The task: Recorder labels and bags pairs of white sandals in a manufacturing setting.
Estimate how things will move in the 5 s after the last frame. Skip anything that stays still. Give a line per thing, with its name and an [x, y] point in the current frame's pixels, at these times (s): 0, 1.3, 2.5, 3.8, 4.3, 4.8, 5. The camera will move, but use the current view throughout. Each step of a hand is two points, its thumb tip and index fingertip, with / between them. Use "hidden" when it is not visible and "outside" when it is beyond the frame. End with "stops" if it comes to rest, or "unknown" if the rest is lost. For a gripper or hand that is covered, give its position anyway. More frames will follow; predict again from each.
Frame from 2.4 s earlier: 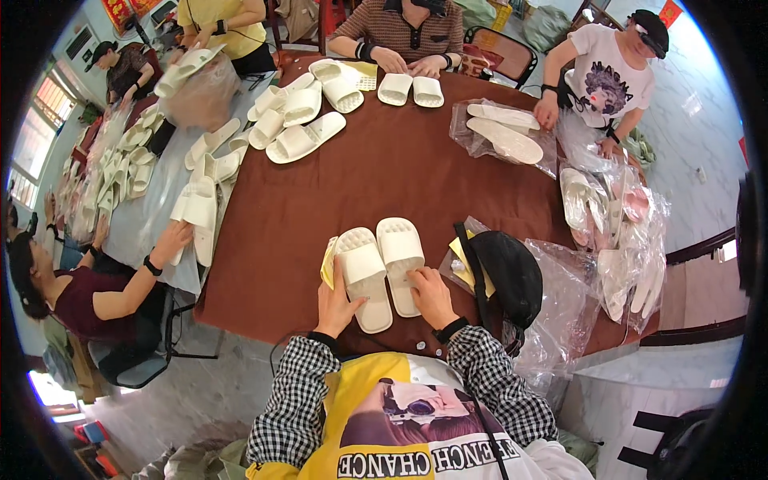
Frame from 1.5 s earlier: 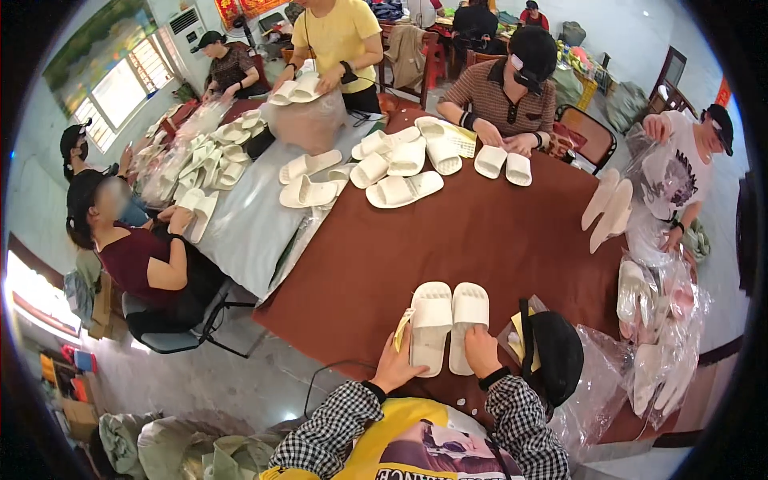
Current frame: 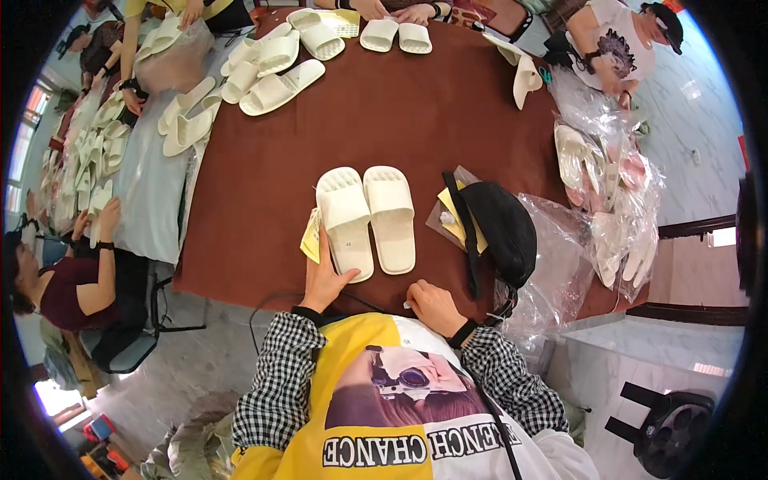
yellow sticker sheet: [312, 236] [352, 256] [351, 278] [302, 279] [302, 277] [289, 271] [285, 269]
left hand: [357, 271]/[320, 224] [350, 281]/[338, 280] [349, 289]/[343, 277] [296, 284]/[288, 277] [297, 284]/[288, 276] [286, 280]/[274, 269] [284, 280]/[268, 265]
right hand: [409, 302]/[414, 298] [375, 271]/[364, 246] [363, 287]/[365, 280] [398, 230]/[399, 231] [399, 231]/[401, 227] [410, 256]/[398, 238] [410, 260]/[399, 238]

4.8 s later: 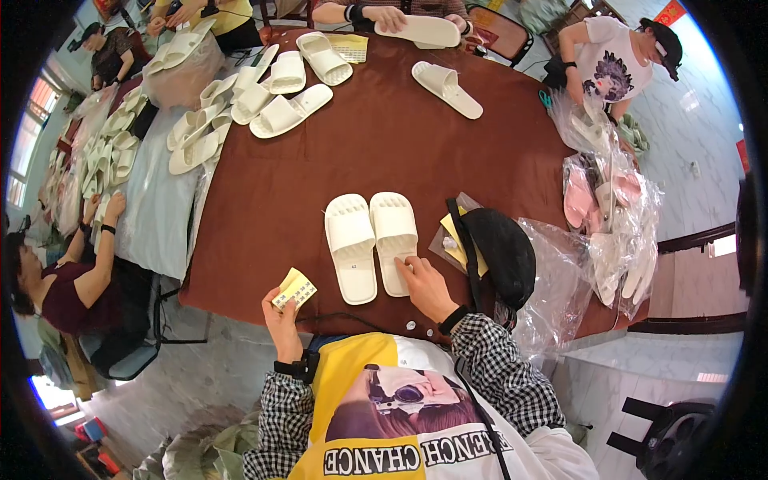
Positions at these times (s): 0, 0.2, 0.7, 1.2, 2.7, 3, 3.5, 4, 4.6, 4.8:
white sandal: [350, 247] [350, 247] [350, 247] [364, 241] [222, 220] [190, 197] [173, 223] stops
white sandal: [395, 240] [395, 240] [395, 240] [400, 238] [262, 206] [199, 189] [192, 216] stops
yellow sticker sheet: [294, 292] [291, 290] [286, 286] [316, 245] [240, 226] [170, 210] [210, 246] [237, 238] [431, 217] [423, 211]
clear plastic bag: hidden hidden hidden hidden [625, 244] [621, 239] [639, 222] [635, 167] [483, 204] [477, 219]
left hand: [291, 300]/[279, 289] [290, 300]/[274, 285] [286, 297]/[285, 281] [354, 286]/[321, 244] [263, 254]/[252, 226] [192, 239]/[180, 212] [239, 260]/[213, 242] [260, 261]/[239, 236] [441, 273]/[443, 234] [422, 260]/[422, 247]
right hand: [412, 279]/[400, 262] [412, 283]/[402, 262] [410, 285]/[401, 261] [415, 275]/[412, 256] [614, 253]/[612, 248] [599, 255]/[600, 249] [663, 238]/[665, 234] [672, 231]/[675, 216] [474, 272]/[481, 252] [471, 272]/[483, 259]

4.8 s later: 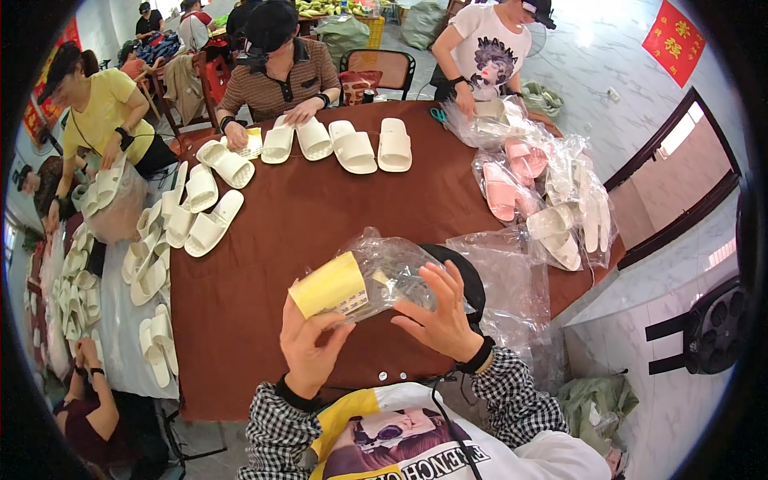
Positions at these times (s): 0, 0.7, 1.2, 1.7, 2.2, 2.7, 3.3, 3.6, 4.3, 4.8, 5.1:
yellow sticker sheet: [330, 287] [229, 254] [261, 287] [342, 314] [454, 309] [472, 296] [481, 302] [481, 302] [485, 265] [480, 272] [484, 280]
clear plastic bag: [382, 274] [342, 301] [342, 281] [418, 277] [525, 299] [528, 291] [533, 274] [524, 279] [517, 272] [526, 270] [524, 276]
black mesh pouch: [456, 278] [456, 278] [456, 278] [456, 278] [456, 278] [456, 278] [441, 273] [443, 274] [450, 258] [442, 261] [445, 264]
left hand: [348, 326]/[339, 317] [226, 281]/[230, 296] [233, 299]/[264, 294] [347, 331]/[335, 333] [458, 316]/[451, 319] [466, 324]/[471, 309] [462, 322]/[479, 310] [466, 322]/[472, 315] [481, 286]/[488, 282] [473, 288]/[477, 284] [475, 299]/[477, 290]
right hand: [400, 318]/[401, 304] [466, 247]/[453, 222] [435, 242]/[427, 244] [497, 255]/[490, 254] [566, 302]/[577, 287] [563, 315]/[564, 290] [494, 308]/[495, 281] [483, 300]/[481, 276] [473, 306]/[467, 296] [478, 314]/[472, 304] [477, 347]/[469, 329]

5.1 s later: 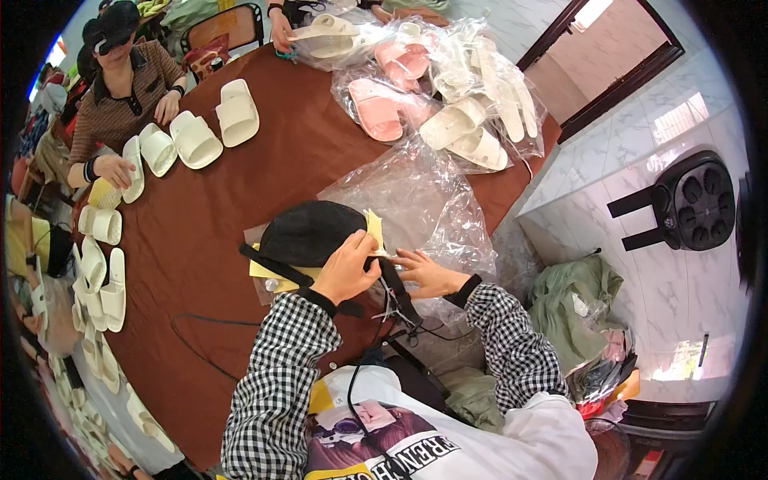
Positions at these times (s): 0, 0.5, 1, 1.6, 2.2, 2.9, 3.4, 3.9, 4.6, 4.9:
yellow sticker sheet: [374, 232] [381, 236] [378, 221] [371, 229] [239, 343] [224, 369] [232, 369] [246, 307] [320, 179] [318, 181]
clear plastic bag: [420, 216] [412, 218] [411, 213] [413, 213] [413, 256] stops
clear plastic bag: [464, 134] [464, 134] [464, 134] [464, 134] [450, 136] [507, 119] [414, 178] [417, 205] [419, 212] [396, 203]
white sandal: [480, 150] [480, 150] [480, 150] [480, 150] [480, 150] [493, 142] [388, 192] [395, 213] [382, 198] [381, 210]
white sandal: [452, 124] [452, 124] [452, 124] [452, 124] [452, 124] [464, 123] [395, 152] [404, 176] [401, 167] [387, 170]
left hand: [372, 257]/[370, 246] [372, 266]/[377, 254] [373, 253]/[377, 243] [367, 266]/[375, 245] [254, 359]/[253, 347] [232, 385]/[231, 373] [241, 384]/[239, 372] [246, 331]/[252, 318] [346, 202]/[338, 190] [339, 188]/[326, 179]
right hand: [407, 298]/[391, 280] [410, 304]/[390, 284] [402, 305]/[391, 293] [429, 324]/[421, 315] [397, 132]/[403, 121] [570, 56]/[555, 45] [541, 188]/[517, 175] [465, 236]/[458, 227] [399, 195]/[390, 188] [395, 197]/[386, 190]

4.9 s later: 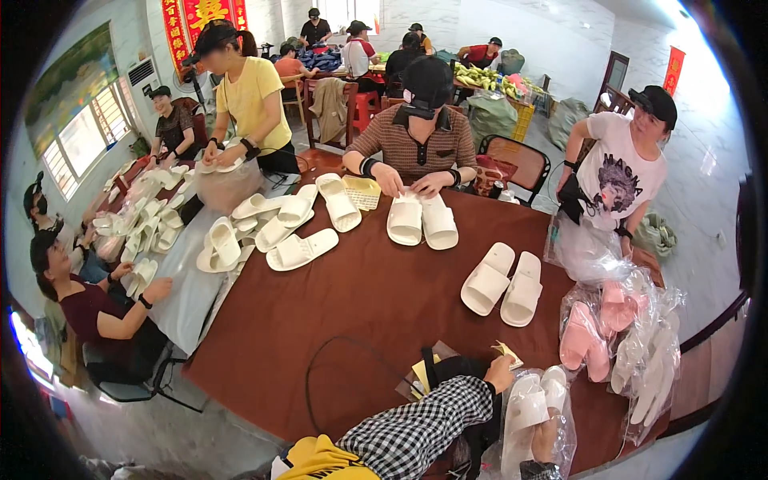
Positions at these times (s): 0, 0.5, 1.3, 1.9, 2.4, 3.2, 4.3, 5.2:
yellow sticker sheet: [506, 354] [495, 352] [509, 350] [502, 362] [281, 310] [480, 401] [504, 450] [496, 453]
clear plastic bag: [536, 414] [526, 421] [526, 413] [555, 406] [549, 407] [555, 431] [540, 422] [537, 420]
white sandal: [524, 410] [527, 427] outside outside [380, 419] [312, 379] stops
white sandal: [553, 389] [550, 396] [521, 451] outside [428, 386] [361, 362] stops
black mesh pouch: [462, 378] [462, 378] [462, 378] [462, 378] [462, 378] [462, 378] [466, 396] [478, 390]
left hand: [513, 371]/[511, 358] [499, 365]/[500, 359] [509, 353]/[503, 351] [512, 366]/[502, 370] [284, 316]/[288, 309] [453, 430]/[475, 414] [480, 458]/[487, 454] [476, 459]/[482, 458]
right hand: [538, 409]/[537, 400] [522, 416]/[523, 403] outside/[503, 479] outside [396, 425]/[392, 405] [560, 450]/[573, 433] [506, 464]/[527, 443] [506, 462]/[517, 439]

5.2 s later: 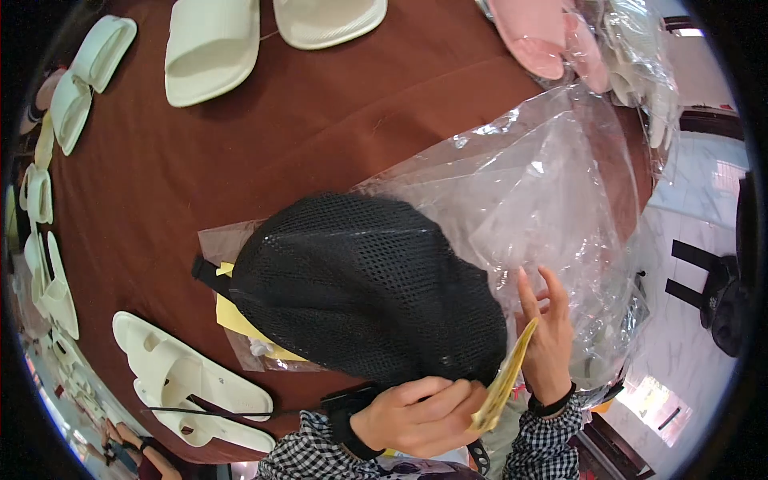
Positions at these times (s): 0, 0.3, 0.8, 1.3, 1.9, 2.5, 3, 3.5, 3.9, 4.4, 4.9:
yellow sticker sheet: [506, 376] [460, 412] [490, 302] [384, 374] [181, 470] [160, 379] [168, 380] [174, 392] stops
clear plastic bag: [546, 228] [550, 234] [563, 234] [557, 272] stops
white sandal: [188, 367] [188, 367] [188, 367] [188, 367] [188, 367] [207, 339] [234, 366] stops
black mesh pouch: [366, 286] [390, 313] [366, 275] [375, 302] stops
left hand: [473, 417]/[482, 409] [464, 430]/[480, 435] [469, 361]/[495, 336] [394, 420]/[399, 405] [199, 472]/[184, 463] [215, 391]/[170, 379] [217, 393]/[179, 377] [224, 400]/[183, 387] stops
right hand: [525, 315]/[523, 273] [513, 318]/[503, 267] [498, 352]/[491, 323] [552, 366]/[541, 339] [274, 456]/[247, 439] [274, 366]/[236, 318] [303, 395]/[268, 360] [287, 383]/[281, 380] [287, 377]/[277, 375] [329, 411]/[329, 407] [339, 407]/[340, 403]

